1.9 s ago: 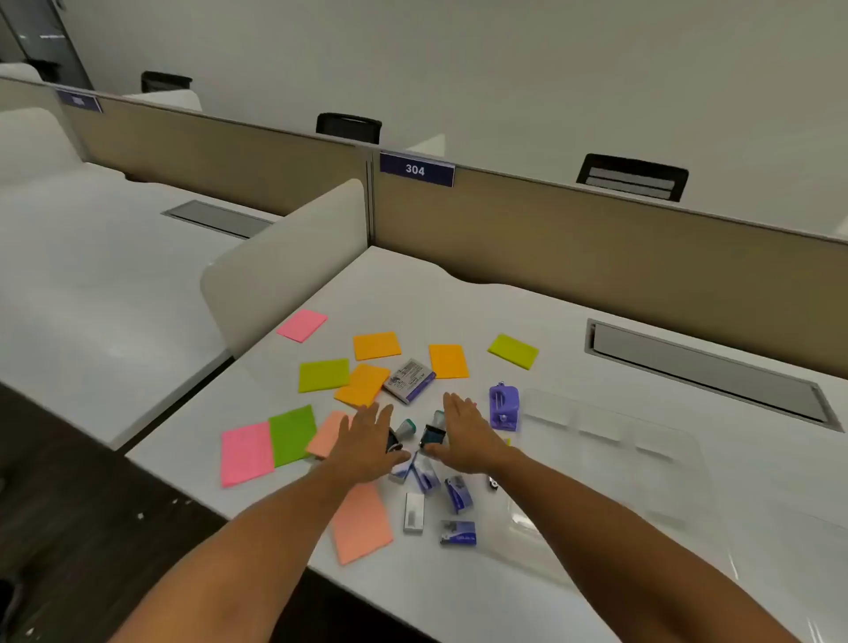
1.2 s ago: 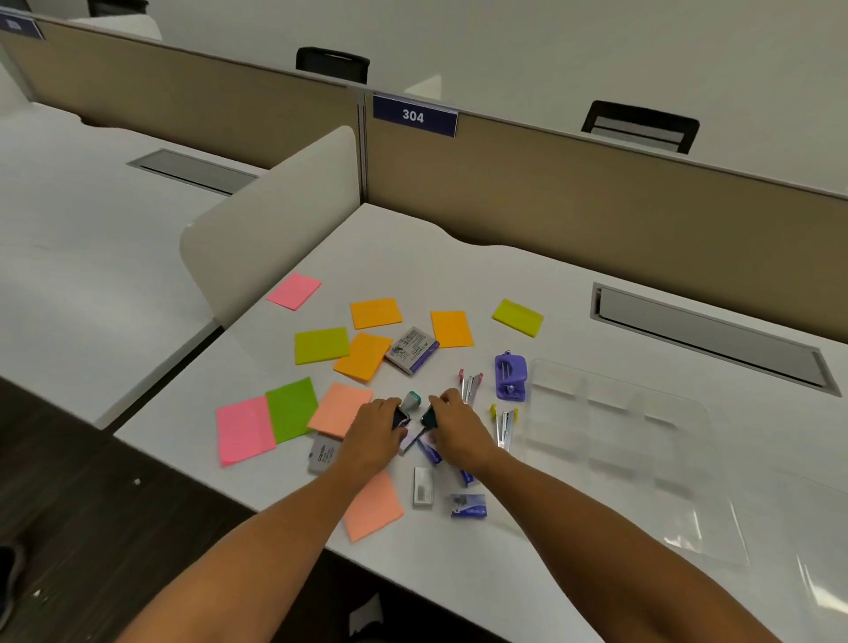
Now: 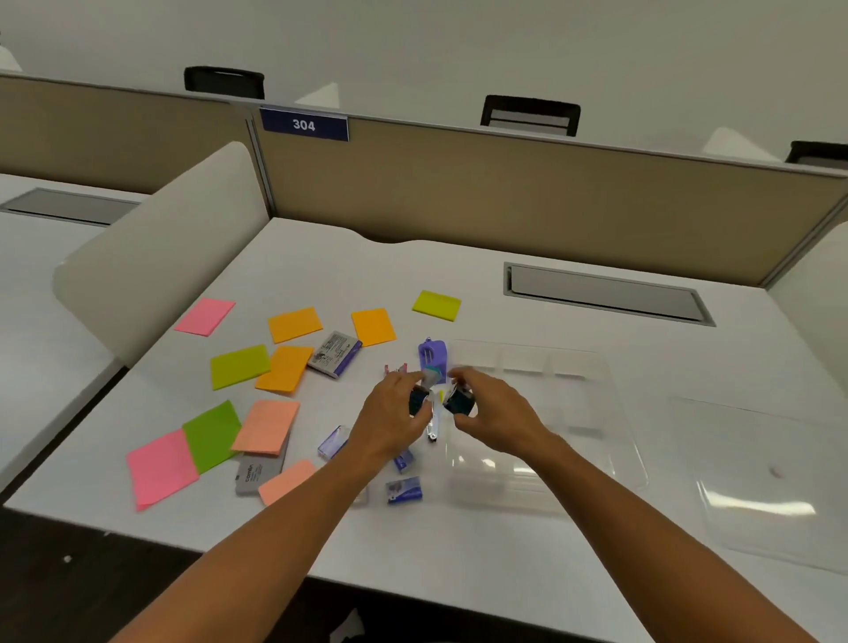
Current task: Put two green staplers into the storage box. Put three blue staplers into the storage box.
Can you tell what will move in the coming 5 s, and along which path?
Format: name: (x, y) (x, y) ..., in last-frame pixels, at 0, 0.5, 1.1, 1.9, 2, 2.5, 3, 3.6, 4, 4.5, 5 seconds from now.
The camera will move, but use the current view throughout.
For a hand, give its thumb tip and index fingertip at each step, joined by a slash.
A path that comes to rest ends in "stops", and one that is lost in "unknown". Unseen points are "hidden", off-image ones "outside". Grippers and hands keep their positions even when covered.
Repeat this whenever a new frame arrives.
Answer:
narrow green stamp: (419, 395) (474, 428) (473, 441) (465, 427) stops
wide green stamp: (458, 399) (492, 444) (486, 444) (489, 436) stops
small blue and white box: (356, 483) (356, 483) (356, 483) (356, 483) (356, 483) (356, 483) (367, 483) (471, 443) (537, 441) (520, 450) hidden
small blue and white box: (404, 491) (404, 491) (404, 491) (404, 491) (404, 491) (403, 490) (401, 490) (519, 459) (560, 458) (528, 464) (533, 465)
left hand: (434, 398)/(423, 373) (484, 433)/(470, 422) (477, 438)/(470, 422) (387, 477)/(372, 442) (386, 484)/(367, 444) (374, 508)/(357, 452) (382, 500)/(374, 465) (487, 467)/(471, 428) (545, 464)/(533, 422) (533, 464)/(523, 425) (458, 450)/(449, 417)
right hand: (451, 416)/(449, 375) (490, 463)/(482, 405) (490, 460)/(476, 428) (397, 468)/(397, 431) (385, 478)/(384, 431) (372, 506)/(385, 441) (386, 497)/(391, 466) (498, 459)/(507, 438) (549, 455)/(561, 432) (549, 445)/(556, 433) (472, 444)/(474, 424)

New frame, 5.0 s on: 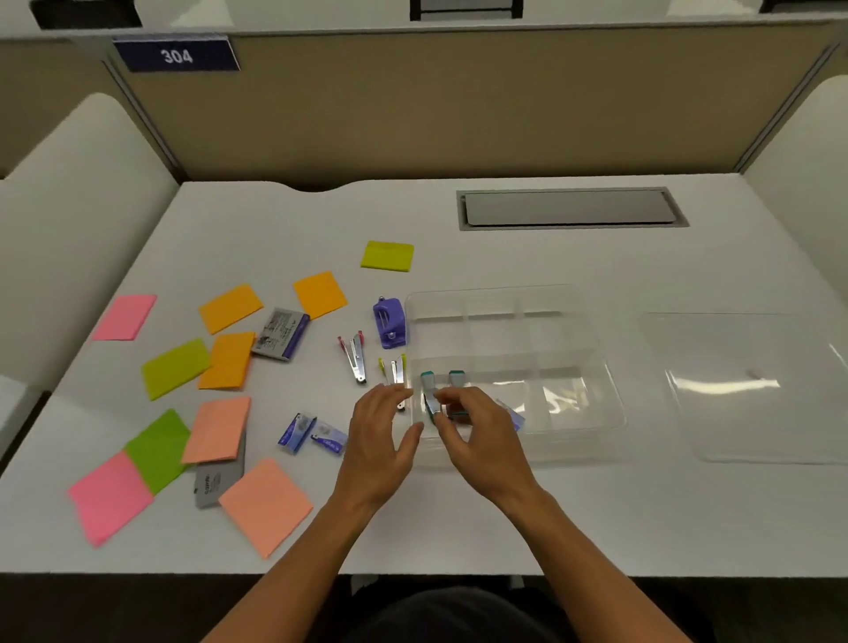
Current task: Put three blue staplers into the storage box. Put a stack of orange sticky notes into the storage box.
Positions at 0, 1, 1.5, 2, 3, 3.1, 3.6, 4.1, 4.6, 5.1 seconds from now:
small blue and white box: (329, 437) (337, 444) (362, 396) (469, 402) (485, 397) (477, 396) (489, 402) stops
small blue and white box: hidden hidden (404, 399) (514, 399) (507, 398) (500, 396) (510, 402) stops
small blue and white box: (297, 432) (297, 432) (297, 432) (297, 432) (297, 432) (297, 432) (297, 432) (297, 432) (293, 429) (326, 473)
salmon orange sticky note pad: (265, 506) (265, 506) (265, 506) (265, 506) (265, 506) (265, 506) (265, 506) (265, 506) (265, 506) (283, 499)
left hand: (422, 423)/(409, 388) (344, 445)/(340, 425) (376, 406)/(349, 373) (484, 413)/(480, 385) (496, 402)/(482, 366) (494, 402)/(477, 368) (395, 413)/(375, 381) (296, 464)/(275, 436) (302, 506)/(251, 456) (306, 507)/(260, 452)
right hand: (434, 417)/(434, 393) (376, 454)/(362, 425) (384, 413)/(404, 363) (502, 415)/(523, 370) (500, 393)/(509, 365) (492, 392)/(499, 363) (393, 404)/(393, 367) (311, 457)/(304, 409) (299, 474)/(282, 429) (326, 486)/(319, 450)

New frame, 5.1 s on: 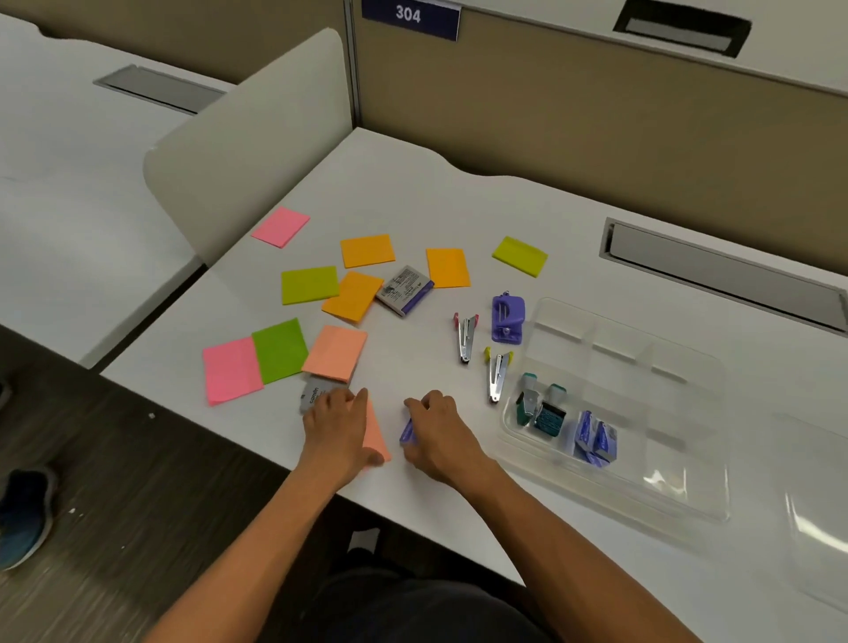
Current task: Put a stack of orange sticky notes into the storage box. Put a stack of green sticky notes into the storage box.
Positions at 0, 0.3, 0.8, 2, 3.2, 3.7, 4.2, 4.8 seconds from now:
small blue and white box: (409, 430) (428, 431) (548, 423) hidden (576, 436) stops
salmon orange sticky note pad: (366, 435) (371, 451) (445, 424) (605, 440) (660, 468) stops
left hand: (384, 451)/(361, 386) (374, 425)/(377, 407) (438, 393)/(444, 378) (607, 419)/(605, 389) (514, 412)/(516, 395) (380, 400)/(383, 382) (290, 368)/(279, 343) (303, 376)/(277, 310)
right hand: (407, 441)/(410, 406) (422, 442)/(427, 402) (538, 434)/(553, 396) (642, 446)/(635, 445) (595, 419)/(602, 403) (431, 392)/(435, 364) (331, 374)/(350, 333) (303, 387)/(345, 314)

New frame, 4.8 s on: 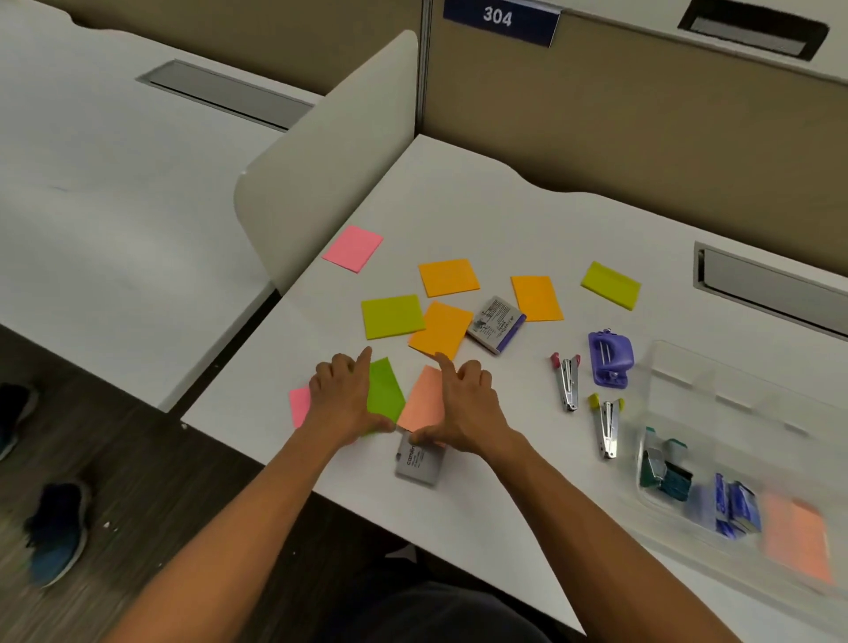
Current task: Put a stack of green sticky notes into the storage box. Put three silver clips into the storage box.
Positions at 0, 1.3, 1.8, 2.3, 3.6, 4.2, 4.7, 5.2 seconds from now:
salmon orange sticky note pad: (425, 400) (684, 433) outside (846, 544) (832, 584) hidden hidden hidden
green sticky note pad: (379, 392) (592, 399) (712, 453) (771, 494) (788, 523) (780, 505) (780, 513) (794, 529)
left hand: (397, 424)/(364, 348) (586, 383)/(577, 351) (713, 427)/(728, 409) (783, 473)/(802, 456) (807, 529)/(834, 483) (696, 413)/(708, 388) (673, 456)/(679, 430) (622, 424)/(617, 392)
right hand: (405, 441)/(441, 356) (723, 439)/(709, 389) outside outside outside (825, 562)/(813, 500) (824, 559)/(814, 557) (730, 471)/(727, 438)

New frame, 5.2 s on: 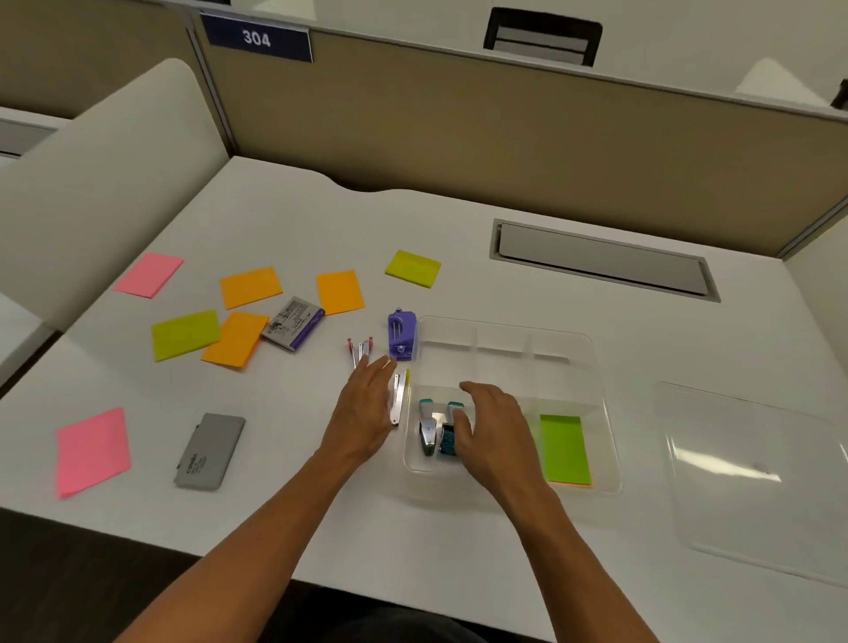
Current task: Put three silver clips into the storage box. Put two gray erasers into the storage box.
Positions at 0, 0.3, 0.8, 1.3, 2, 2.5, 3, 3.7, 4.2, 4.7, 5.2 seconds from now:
silver stapler with pink tips: (360, 353) (360, 353) (352, 364) (352, 371) (364, 321) (457, 330) (466, 350) (453, 364) stops
silver stapler with yellow tips: (399, 396) (399, 396) (390, 385) (371, 386) (394, 359) (502, 362) (524, 388) (476, 358) (439, 350) (435, 357) (443, 354)
left hand: (391, 389)/(391, 361) (369, 393)/(366, 358) (355, 388)/(347, 376) (351, 389)/(340, 353) (375, 337)/(349, 303) (459, 344)/(446, 308) (448, 367)/(462, 333) (475, 412)/(432, 352) (470, 412)/(428, 355) (463, 401)/(423, 349) (328, 421)/(294, 377)
right hand: (458, 409)/(464, 381) (381, 397)/(384, 367) (358, 439)/(360, 382) (367, 435)/(376, 389) (389, 376)/(393, 356) (502, 383)/(524, 348) (519, 407)/(541, 371) (475, 382)/(486, 344) (441, 357)/(446, 354) (437, 358)/(434, 341) (330, 398)/(325, 375)

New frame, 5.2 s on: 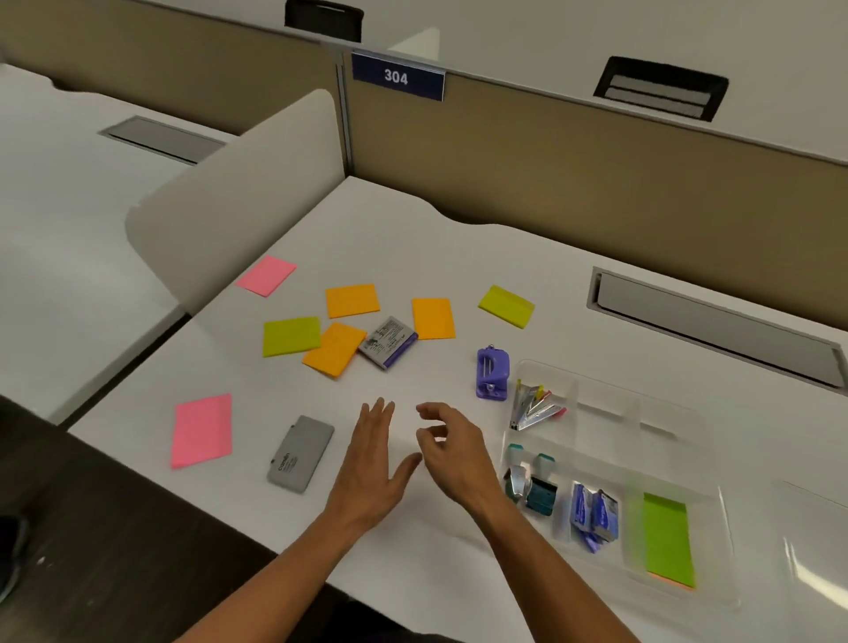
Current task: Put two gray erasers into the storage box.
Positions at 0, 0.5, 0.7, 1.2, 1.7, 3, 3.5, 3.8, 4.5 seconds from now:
flat gray case: (301, 453) (302, 446) (308, 443) (315, 431) (318, 410) (520, 406) (539, 412) (543, 420) (583, 430)
gray and purple printed box: (388, 342) (388, 342) (388, 342) (381, 340) (387, 366) (612, 409) (596, 420) (592, 424) hidden
left hand: (420, 451)/(390, 400) (316, 475)/(292, 435) (319, 469)/(296, 424) (333, 454)/(306, 408) (334, 426)/(303, 393) (519, 418)/(497, 368) (536, 424)/(509, 371) (542, 434)/(514, 379) (586, 454)/(553, 384)
right hand: (423, 427)/(420, 403) (354, 454)/(358, 421) (356, 421)/(374, 381) (366, 364)/(393, 322) (370, 392)/(403, 354) (590, 439)/(637, 385) (590, 452)/(612, 390) (589, 455)/(605, 397) (592, 414)/(583, 410)

